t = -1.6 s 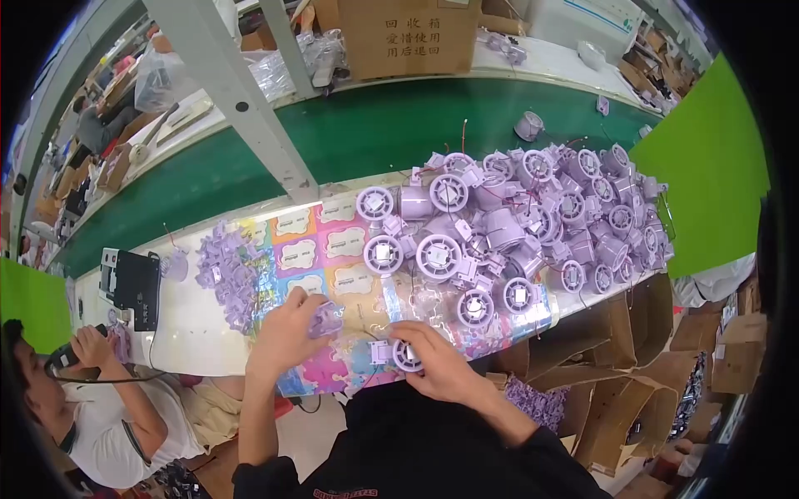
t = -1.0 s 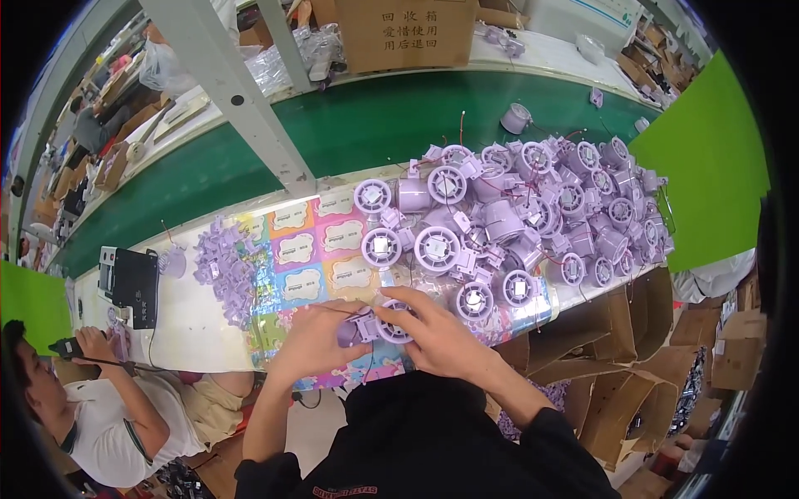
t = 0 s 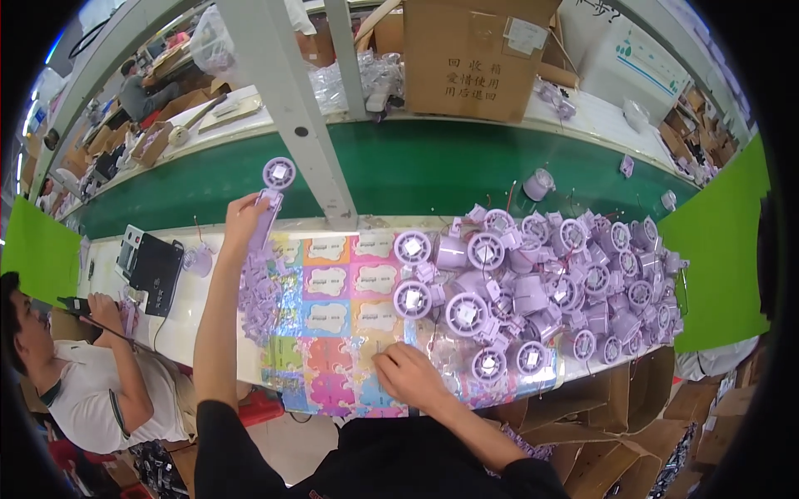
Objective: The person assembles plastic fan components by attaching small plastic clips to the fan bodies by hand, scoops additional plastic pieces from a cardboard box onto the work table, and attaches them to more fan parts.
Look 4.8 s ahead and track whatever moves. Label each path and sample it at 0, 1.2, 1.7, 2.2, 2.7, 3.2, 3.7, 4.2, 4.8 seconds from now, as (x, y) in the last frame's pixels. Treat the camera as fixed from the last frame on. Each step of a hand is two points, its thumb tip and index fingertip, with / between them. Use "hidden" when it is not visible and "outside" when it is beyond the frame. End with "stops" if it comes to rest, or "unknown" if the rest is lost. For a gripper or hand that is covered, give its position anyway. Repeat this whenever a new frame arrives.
purple fan head: (278, 173) (247, 176) stops
purple fan handle shell: (263, 221) (234, 209) stops
purple fan head: (538, 185) (538, 185) (538, 185) (492, 182) (479, 193) (388, 215) (346, 369) (365, 377) (364, 387)
small purple clip: hidden hidden (379, 352) (370, 346) (372, 326) (391, 348) (367, 345) (372, 346) (371, 353)
left hand: (266, 199)/(267, 195) (309, 282)/(315, 265) (379, 291)/(382, 272) (495, 181)/(504, 165) (487, 206)/(483, 188) (369, 185)/(382, 178) (319, 335)/(343, 334) (363, 361)/(361, 349) (356, 362)/(359, 359)
right hand: (381, 366)/(380, 363) (382, 365)/(382, 353) (384, 363)/(387, 348) (379, 360)/(379, 335) (382, 352)/(381, 325) (392, 358)/(396, 342) (366, 352)/(373, 337) (374, 357)/(377, 341) (376, 367)/(369, 348)

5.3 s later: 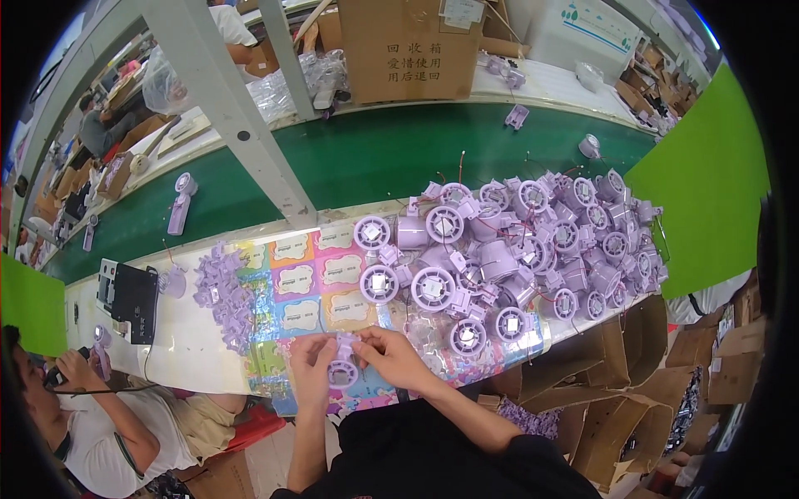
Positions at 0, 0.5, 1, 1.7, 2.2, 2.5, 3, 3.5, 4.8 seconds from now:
purple fan head: (342, 369) (316, 330) (401, 250) (413, 251) stops
small purple clip: (346, 339) (326, 298) hidden hidden hidden hidden hidden hidden hidden
purple fan handle shell: hidden hidden hidden hidden hidden hidden (171, 345) (192, 332) (321, 372)
purple fan head: hidden hidden hidden hidden hidden hidden (187, 313) (187, 313) (444, 354)
left hand: (333, 343)/(333, 340) (340, 333)/(313, 306) (417, 273)/(405, 225) (304, 334)/(294, 317) (263, 341)/(229, 323) (261, 341)/(227, 325) (214, 346)/(190, 330) (200, 337)/(191, 326) (297, 330)/(338, 328)
right hand: (353, 347)/(349, 341) (361, 355)/(358, 336) (364, 360)/(359, 347) (363, 360)/(360, 350) (324, 352)/(310, 335) (268, 310)/(252, 292) (300, 328)/(291, 310) (294, 336)/(279, 307) (420, 390)/(422, 324)

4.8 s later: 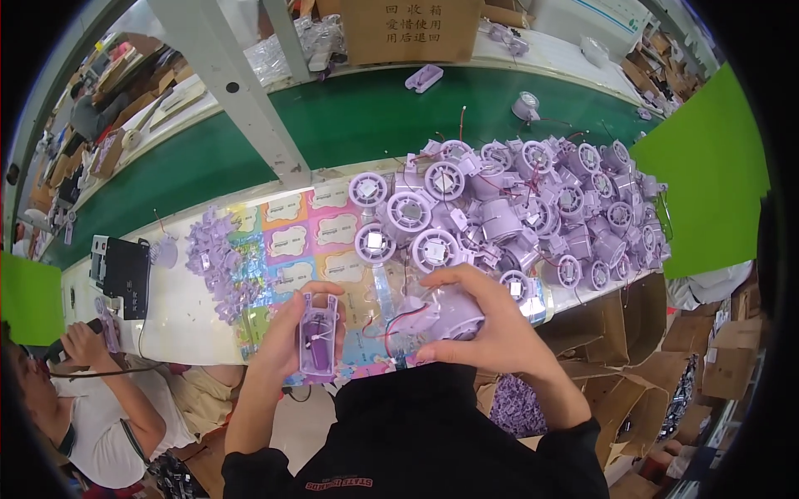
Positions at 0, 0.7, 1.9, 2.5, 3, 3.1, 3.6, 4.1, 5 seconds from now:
purple fan head: (408, 210) (408, 210) (408, 210) (408, 210) (414, 218) (411, 214) (380, 286) (388, 308) (380, 326)
purple fan handle shell: (318, 337) hidden (311, 313) (309, 320) (310, 324) (310, 320) (311, 311) (343, 351) (332, 353)
purple fan head: (452, 314) (687, 331) hidden hidden hidden hidden hidden hidden hidden
left hand: (293, 291)/(336, 290) (279, 277)/(289, 284) (266, 286)/(298, 284) (313, 304)/(312, 285) (318, 313)/(306, 295) (318, 312)/(306, 292) (310, 274)/(335, 278) (353, 278)/(383, 289) (362, 351)/(371, 316)
right hand: (424, 355)/(427, 283) (684, 331)/(683, 329) (669, 304)/(669, 305) (401, 335)/(391, 327) (395, 236)/(429, 205) (396, 230)/(425, 200) (396, 300)/(361, 269) (403, 330)/(374, 321) (381, 340)/(363, 329)

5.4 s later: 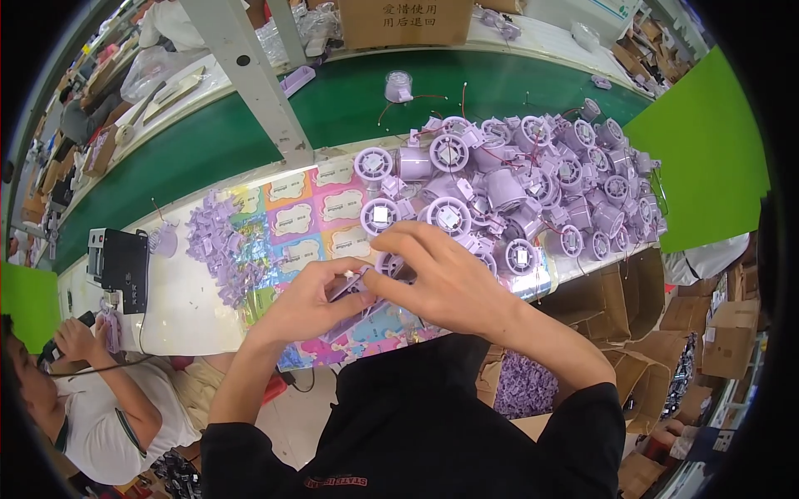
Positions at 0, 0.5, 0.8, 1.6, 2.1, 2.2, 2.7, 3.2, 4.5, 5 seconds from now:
purple fan head: (395, 266) (395, 255) (334, 255) (203, 126) (197, 122) stops
purple fan handle shell: (348, 307) (349, 316) (304, 310) (211, 155) (200, 146) stops
purple fan handle shell: (297, 81) (297, 81) (297, 81) (297, 81) (297, 81) (289, 20) (357, 8) (231, 74) (340, 303) (368, 294)
purple fan head: (398, 86) (398, 86) (398, 86) (398, 86) (398, 86) (398, 86) (338, 62) (240, 134) (300, 227) (300, 227)
left hand: (373, 302)/(379, 274) (359, 294)/(368, 269) (314, 294)/(314, 264) (206, 147)/(201, 153) (268, 109)/(266, 97) (287, 102)/(284, 96) (345, 99)/(338, 80) (229, 130)/(224, 132) (338, 322)/(308, 303) (361, 321)/(325, 288)
right hand: (400, 289)/(377, 274) (400, 285)/(367, 265) (364, 273)/(336, 239) (300, 288)/(281, 260) (304, 283)/(302, 263) (300, 285)/(298, 264) (303, 284)/(299, 258) (304, 280)/(301, 262) (390, 284)/(380, 276) (392, 296)/(387, 274)

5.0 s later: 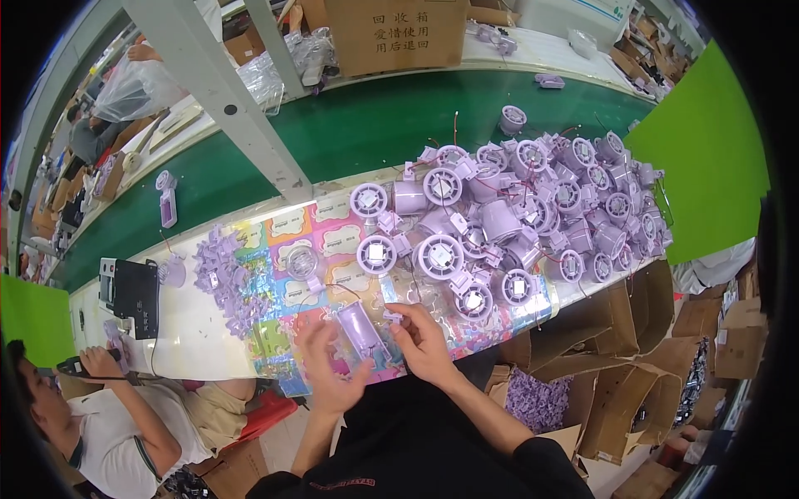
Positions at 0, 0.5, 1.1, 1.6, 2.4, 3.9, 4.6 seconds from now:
purple fan handle shell: (362, 334) (354, 326) (354, 326) (354, 326) (354, 326) (380, 357) (372, 346)
purple fan head: (301, 262) (283, 259) (340, 356) (371, 371) (341, 354) (435, 354) (427, 342)
small purple clip: (392, 317) (393, 310) (372, 336) (387, 347) (340, 317) hidden hidden
left hand: (362, 352)/(327, 321) (288, 264)/(269, 244) (348, 381)/(344, 333) (372, 357)/(374, 340) (328, 335)/(291, 312) (392, 379)/(394, 332) (394, 359)/(395, 331)
right hand: (393, 328)/(388, 306) (391, 323)/(391, 304) (376, 344)/(368, 325) (384, 361)/(382, 329) (372, 380)/(370, 330) (435, 375)/(414, 340) (434, 355)/(394, 323)

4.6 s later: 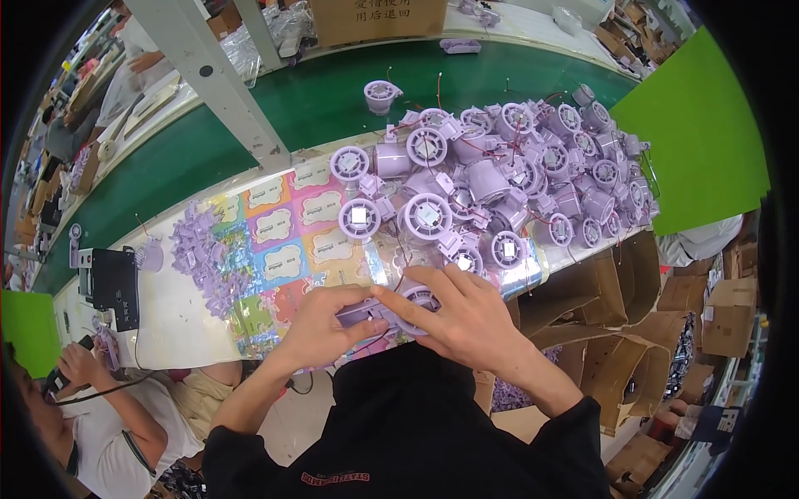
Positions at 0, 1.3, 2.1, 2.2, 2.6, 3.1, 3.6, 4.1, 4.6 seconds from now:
purple fan handle shell: (358, 316) (217, 268) (190, 163) (188, 152) stops
purple fan head: (417, 307) (214, 201) (194, 147) (192, 142) (187, 122) stops
purple fan head: (380, 96) (380, 96) (380, 96) (380, 96) (261, 91) (179, 292) (253, 341) (272, 318) (289, 320)
left hand: (382, 328)/(381, 299) (221, 242)/(223, 235) (228, 108)/(219, 107) (267, 96)/(265, 86) (289, 118)/(290, 102) (223, 296)/(202, 275) (298, 336)/(274, 318) (320, 325)/(298, 290) (333, 327)/(307, 296)
right hand: (425, 322)/(381, 287) (351, 308)/(338, 279) (348, 309)/(353, 297) (345, 310)/(351, 298) (346, 305)/(351, 297) (296, 286)/(298, 276) (265, 247)/(266, 240) (317, 284)/(298, 273) (324, 299)/(319, 281)

